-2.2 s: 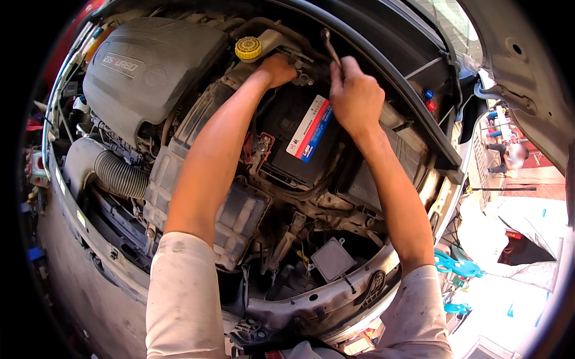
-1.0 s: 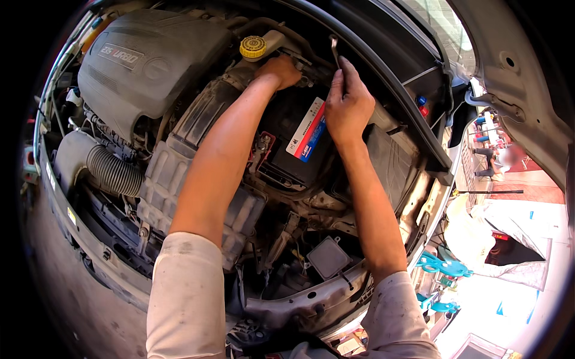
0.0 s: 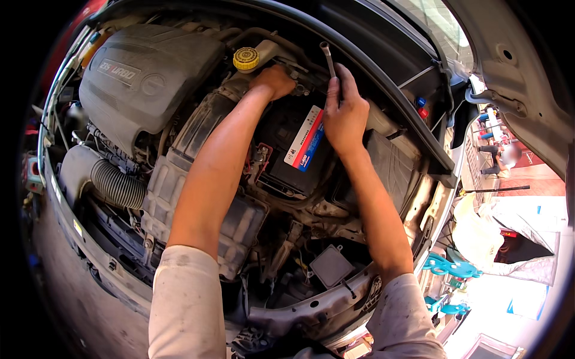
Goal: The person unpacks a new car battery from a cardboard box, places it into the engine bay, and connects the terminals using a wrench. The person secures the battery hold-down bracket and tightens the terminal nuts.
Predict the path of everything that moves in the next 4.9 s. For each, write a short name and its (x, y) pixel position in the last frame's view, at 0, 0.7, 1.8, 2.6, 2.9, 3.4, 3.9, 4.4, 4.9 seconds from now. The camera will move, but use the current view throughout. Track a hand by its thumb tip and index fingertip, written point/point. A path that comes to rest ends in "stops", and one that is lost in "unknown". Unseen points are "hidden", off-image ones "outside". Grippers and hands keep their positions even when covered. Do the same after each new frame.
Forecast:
silver ratcheting wrench: (332, 70) (322, 99) (325, 95) (319, 93) (318, 97) (331, 99) (334, 81) (338, 90) (332, 102)
left hand: (288, 81)/(283, 73) (286, 80)/(282, 73) (287, 93)/(286, 81) (293, 88)/(283, 83) (279, 92)/(278, 84) (245, 105)/(244, 100) stops
right hand: (326, 85)/(330, 74) (318, 102)/(320, 94) (323, 109)/(327, 100) (315, 105)/(318, 94) (319, 103)/(319, 99) (334, 103)/(332, 98) (332, 91)/(326, 87) (332, 96)/(319, 85) (316, 96)/(325, 97)

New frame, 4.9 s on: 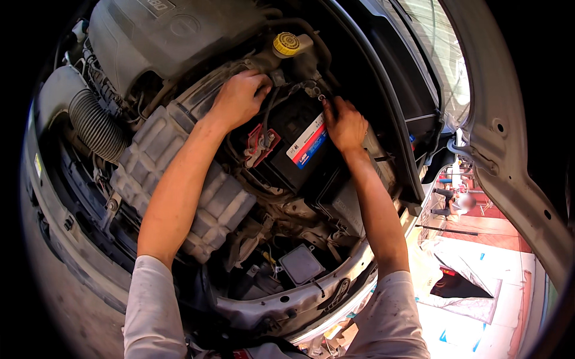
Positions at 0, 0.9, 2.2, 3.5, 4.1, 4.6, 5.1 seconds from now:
right hand: (328, 104)/(334, 107) (324, 104)/(330, 102) (325, 104)/(330, 105) (328, 102)/(332, 101) (328, 101)/(333, 103) (324, 100)/(331, 99) (327, 99)/(331, 96)

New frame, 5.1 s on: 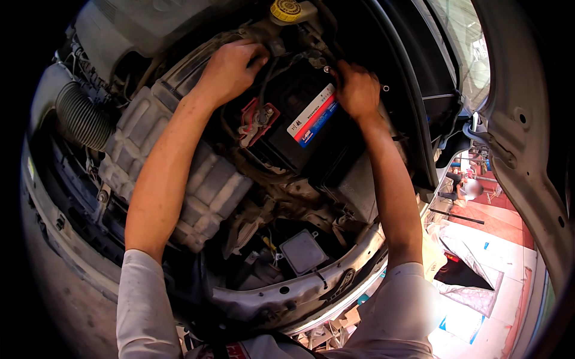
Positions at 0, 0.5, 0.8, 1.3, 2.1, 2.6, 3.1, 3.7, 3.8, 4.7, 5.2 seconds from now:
left hand: (263, 60)/(262, 54) (264, 59)/(264, 54) (272, 67)/(271, 61) (270, 83)/(285, 58) (269, 76)/(279, 50) (268, 76)/(278, 54) (266, 74)/(275, 53) (267, 74)/(274, 56) (268, 74)/(274, 56) (265, 75)/(273, 56) (267, 79)/(274, 57)

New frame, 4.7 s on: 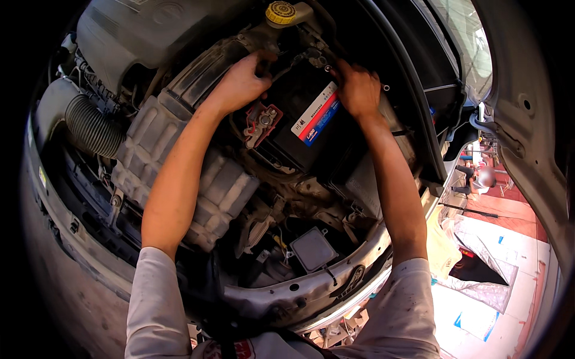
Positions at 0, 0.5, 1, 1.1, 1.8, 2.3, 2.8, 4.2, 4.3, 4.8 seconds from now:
silver ratcheting wrench: (355, 78) (356, 75) (351, 84) (353, 83) (357, 73) (357, 74) (353, 76) (408, 185) (407, 184) (425, 182)
black battery hold-down bracket with hook rods: (463, 104) (463, 104) (463, 104) (463, 104) (463, 104) (463, 104) (463, 104) (463, 111) (468, 112) (526, 147)
left hand: (267, 79)/(273, 60) (268, 82)/(275, 60) (277, 86)/(279, 60) (275, 87)/(280, 60) (275, 88)/(278, 60) (275, 89)/(278, 62) (273, 91)/(276, 65) (439, 72)/(443, 60) (448, 71)/(454, 63) (520, 93)/(527, 81)
right hand: (335, 71)/(339, 67) (336, 73)/(338, 63) (333, 70)/(340, 68) (334, 72)/(340, 69) (342, 70)/(340, 64) (334, 70)/(339, 66) (332, 67)/(339, 67) (409, 176)/(406, 180) (411, 176)/(406, 178) (431, 170)/(426, 171)

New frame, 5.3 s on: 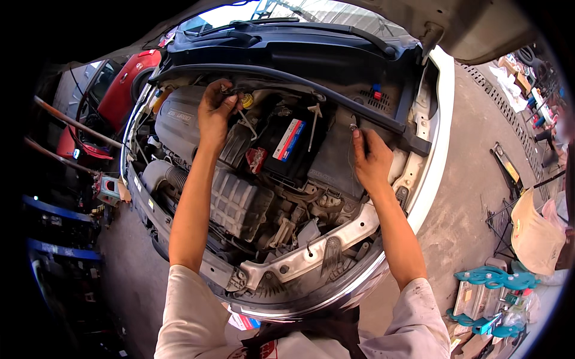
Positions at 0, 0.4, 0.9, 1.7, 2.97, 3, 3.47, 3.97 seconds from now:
silver ratcheting wrench: (367, 144) (329, 121) (318, 119) (334, 138) (320, 143) (320, 144) (319, 148) (332, 139)
black battery hold-down bracket with hook rods: (277, 85) (271, 100) (272, 99) (294, 107) (283, 119) (283, 119) (287, 129) (284, 131)
left hand: (235, 96)/(230, 85) (243, 108)/(241, 99) (246, 102)/(246, 87) (260, 112)/(266, 98) (262, 116)/(264, 102) (262, 115)/(264, 101) (266, 128)/(273, 115) (263, 135)/(271, 122)
right hand: (355, 132)/(359, 134) (311, 121)/(328, 102) (306, 121)/(319, 105) (323, 137)/(339, 127) (311, 145)/(326, 133) (311, 145)/(326, 133) (312, 149)/(322, 136) (321, 143)/(321, 135)

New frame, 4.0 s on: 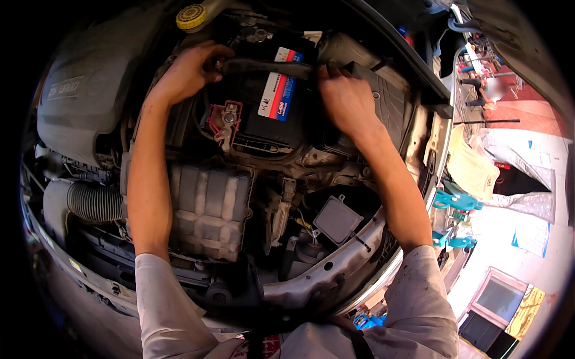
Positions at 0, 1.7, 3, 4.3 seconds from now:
silver ratcheting wrench: (347, 83) (343, 81) (331, 78) (325, 83)
left hand: (214, 77)/(229, 53) (216, 66)/(216, 60) (230, 63)/(225, 53) (239, 58)/(239, 54)
right hand: (328, 88)/(327, 74) (318, 78)/(322, 71) (311, 82)/(319, 62) (308, 90)/(319, 69)

